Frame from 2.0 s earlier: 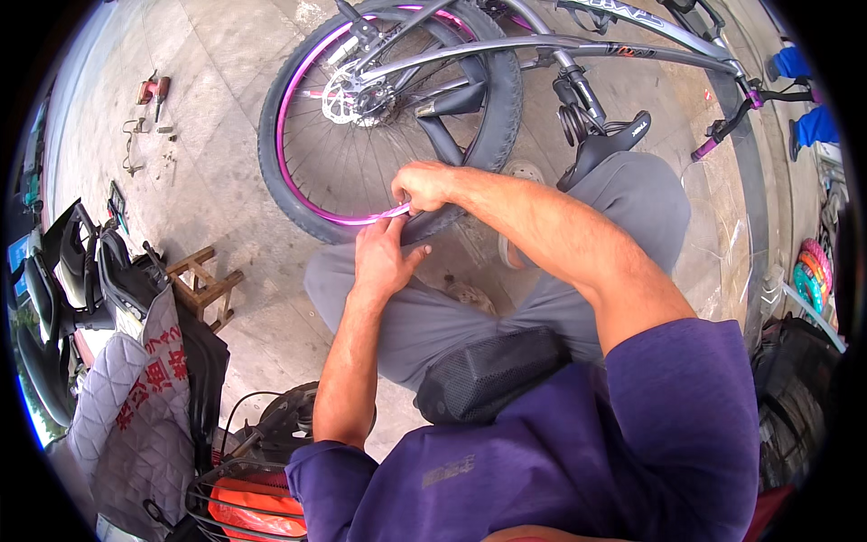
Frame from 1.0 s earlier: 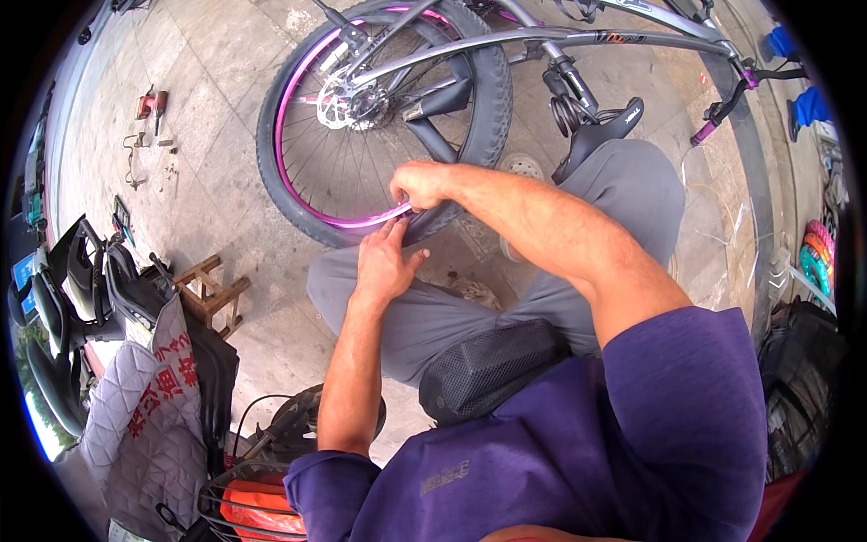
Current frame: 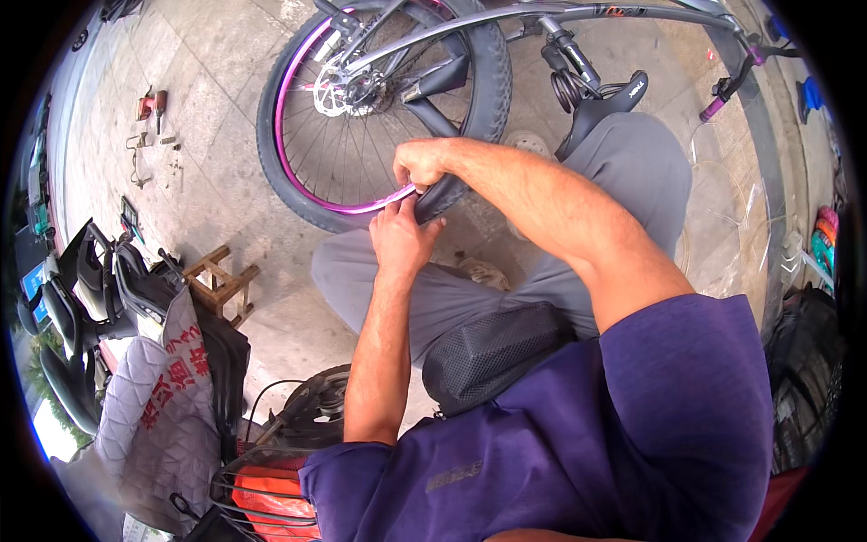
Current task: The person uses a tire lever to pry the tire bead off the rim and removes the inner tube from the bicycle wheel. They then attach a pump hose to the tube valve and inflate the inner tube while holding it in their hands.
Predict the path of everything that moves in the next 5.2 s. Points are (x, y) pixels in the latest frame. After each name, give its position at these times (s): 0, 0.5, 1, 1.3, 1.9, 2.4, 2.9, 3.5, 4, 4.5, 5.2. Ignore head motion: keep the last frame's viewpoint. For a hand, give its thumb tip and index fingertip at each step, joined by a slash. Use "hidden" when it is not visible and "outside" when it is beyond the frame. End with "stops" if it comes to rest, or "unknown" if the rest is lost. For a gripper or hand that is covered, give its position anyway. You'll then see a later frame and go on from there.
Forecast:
black inner tube: (433, 118) (433, 118) (433, 118) (433, 118) (433, 118) (433, 118) (433, 118) (420, 110) (270, 154) (463, 152) (382, 151)
bicycle rear wheel with purple rim: (379, 100) (378, 102) (379, 104) (379, 105) (384, 108) (383, 112) (380, 107) (381, 105) (387, 102) (387, 79) (373, 83)
left hand: (438, 221)/(411, 194) (434, 218)/(413, 197) (437, 214)/(416, 194) (437, 216)/(415, 196) (438, 214)/(419, 194) (430, 219)/(415, 206) (427, 217)/(411, 202) (404, 213)/(388, 198) (310, 210)/(283, 217) (355, 201)/(359, 197) (378, 218)/(349, 196)
right hand: (423, 192)/(405, 186) (425, 190)/(404, 186) (425, 189)/(406, 187) (424, 193)/(407, 189) (425, 190)/(408, 187) (423, 198)/(407, 194) (423, 191)/(407, 187) (406, 191)/(413, 184) (225, 138)/(239, 138) (477, 74)/(505, 67) (364, 143)/(361, 135)

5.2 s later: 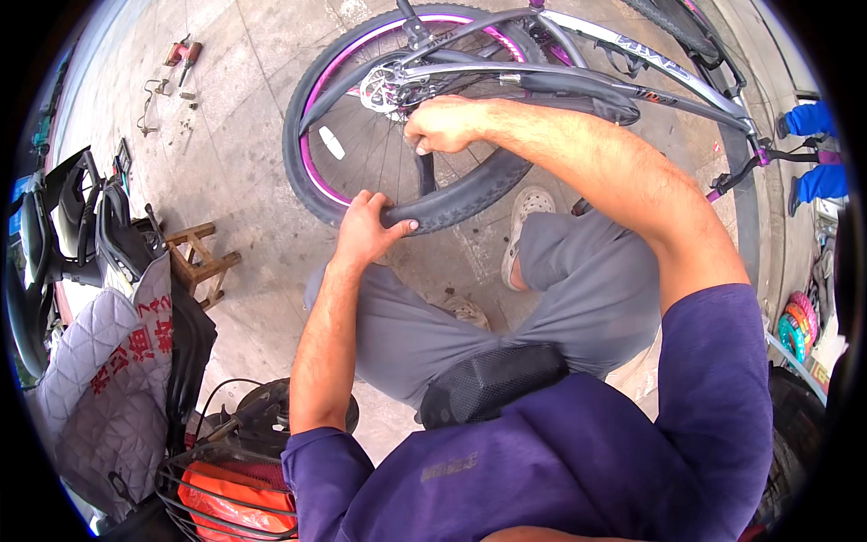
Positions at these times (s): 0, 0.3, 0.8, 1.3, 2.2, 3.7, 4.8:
black inner tube: (425, 165) (345, 72) (526, 101) (430, 248) (381, 230) (500, 189) (488, 190)
left hand: (409, 229)/(383, 198) (401, 225)/(374, 212) (349, 138)/(384, 141) (350, 189)/(374, 188) (316, 183)/(298, 157) (535, 168)/(524, 164) (552, 211)/(544, 204)
right hand: (424, 151)/(421, 142) outside (560, 41)/(473, 122) (464, 536)/(442, 523) (460, 176)/(452, 164) (554, 190)/(563, 169) (555, 189)/(554, 176)

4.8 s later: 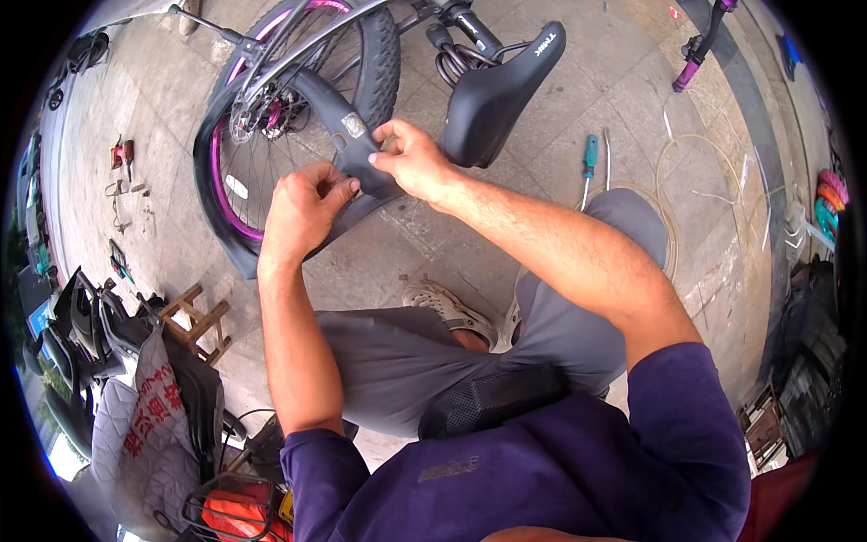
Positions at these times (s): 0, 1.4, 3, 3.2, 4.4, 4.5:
black inner tube: (366, 176) (360, 174) (377, 229) stops
left hand: (354, 197)/(341, 194) (341, 119)/(338, 120) (448, 359)/(445, 358) (466, 424)/(464, 422) outside outside
right hand: (372, 160)/(376, 141) (371, 155)/(361, 131) (616, 279)/(614, 272) (588, 266)/(580, 258) outside/(482, 529) outside/(476, 532)

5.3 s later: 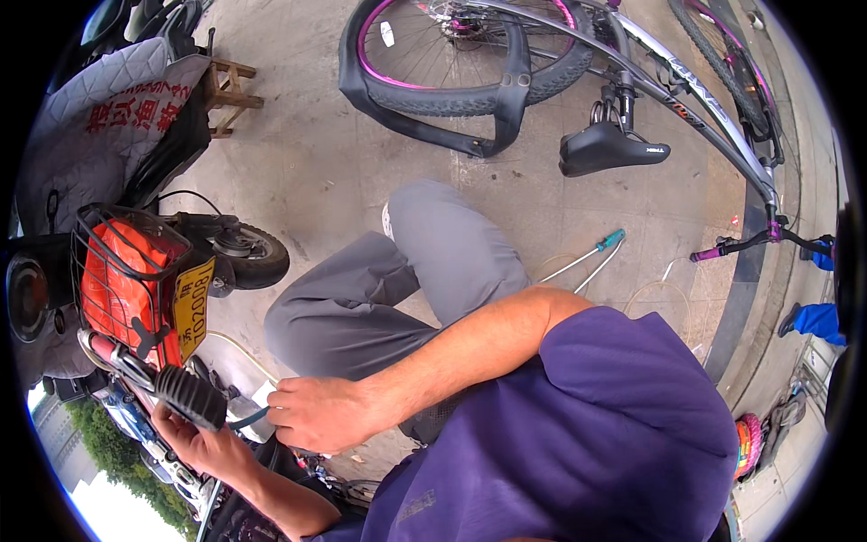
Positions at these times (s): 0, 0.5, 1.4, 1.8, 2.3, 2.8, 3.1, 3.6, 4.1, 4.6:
black inner tube: (440, 135) (440, 135) (440, 135) (422, 121) (420, 134) (407, 155) (447, 123) (445, 128) (452, 125) (460, 163)
tire inflator with gauge and blue hose: (183, 393) (251, 479) (479, 411) (533, 298) (568, 262) (584, 280) (581, 326) (585, 317) (583, 316) (596, 299)
left hand: (186, 397)/(169, 390) (254, 502)/(246, 498) (472, 391)/(468, 385) (461, 145)/(463, 133) (465, 145)/(470, 138) (472, 160)/(468, 146) (477, 128)/(467, 116) (473, 129)/(468, 121) (482, 127)/(481, 120) (468, 155)/(459, 155)
right hand: (307, 445)/(301, 432) (269, 483)/(247, 485) (443, 163)/(408, 168) (528, 164)/(513, 159) (599, 123)/(563, 143) (564, 135)/(543, 140) (541, 142)/(526, 135) (522, 143)/(509, 138) (518, 138)/(506, 136) (550, 357)/(535, 315)

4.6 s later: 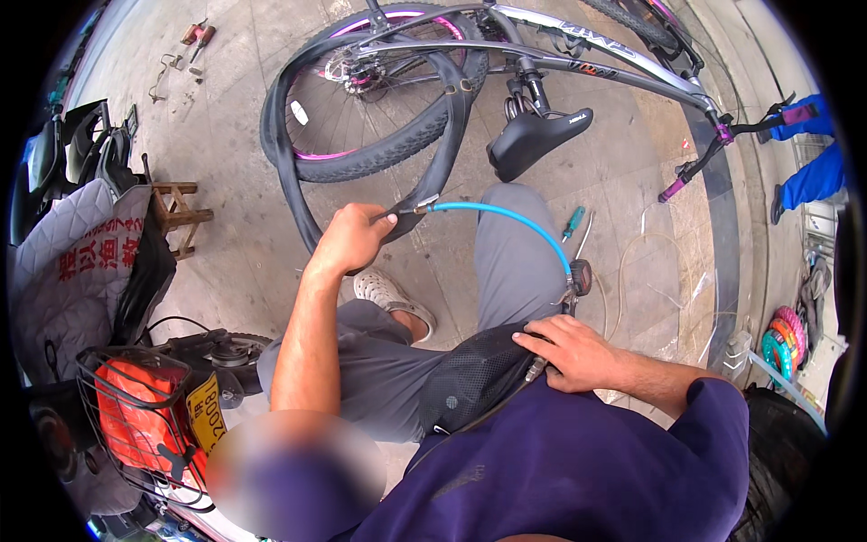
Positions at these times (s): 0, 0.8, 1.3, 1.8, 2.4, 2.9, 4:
black inner tube: (400, 224) (405, 235) (406, 235) (383, 242) (372, 233) (381, 234) (379, 219)
tire inflator with gauge and blue hose: (569, 295) (563, 246) (582, 241) (578, 225) (564, 221) (576, 238) (537, 211)
left hand: (393, 221)/(387, 223) (399, 271)/(388, 235) (403, 265)/(398, 232) (384, 271)/(380, 241) (366, 257)/(367, 228) (375, 259)/(374, 231) (373, 242)/(373, 216)
right hand: (550, 367)/(517, 338) (532, 311)/(534, 288) (530, 306)/(533, 296) (523, 328)/(517, 315) (502, 325)/(498, 312) (522, 313)/(514, 305) (513, 275)/(481, 257)

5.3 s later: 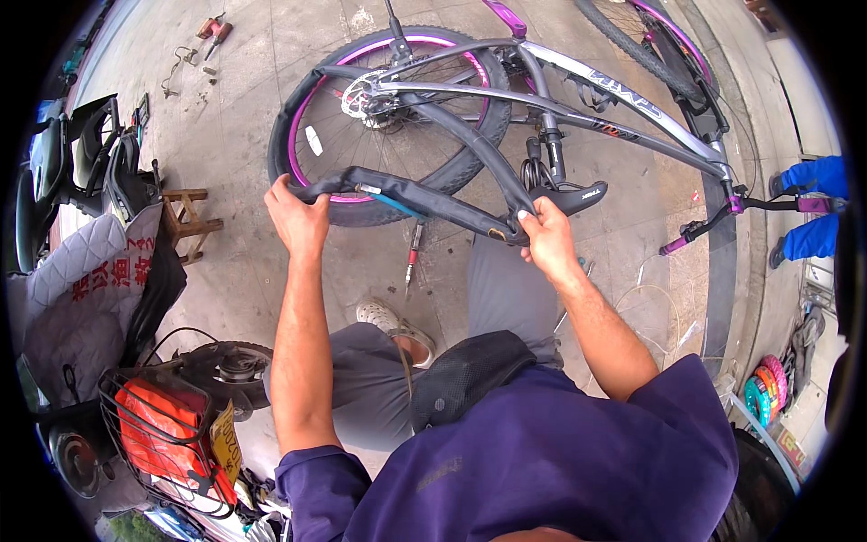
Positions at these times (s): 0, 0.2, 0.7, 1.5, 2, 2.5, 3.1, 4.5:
black inner tube: (420, 198) (422, 194) (435, 211) (463, 211) (451, 211) (447, 196) (368, 250) (442, 271)
tire inflator with gauge and blue hose: (417, 233) (417, 233) (424, 234) (446, 338) (460, 327) (462, 297) (434, 227) (434, 227)
left hand: (319, 194)/(286, 177) (331, 211)/(320, 232) (371, 195)/(382, 197) (362, 285)/(366, 272) (394, 263)/(382, 260) (373, 168)/(358, 175) (255, 130)/(248, 126) (449, 300)/(436, 261)
right hand: (520, 212)/(523, 219) (521, 192)/(527, 199) (493, 245)/(499, 247) (554, 275)/(563, 264) (513, 108)/(512, 99) (565, 149)/(558, 138) (436, 61)/(442, 61) (469, 213)/(468, 223)

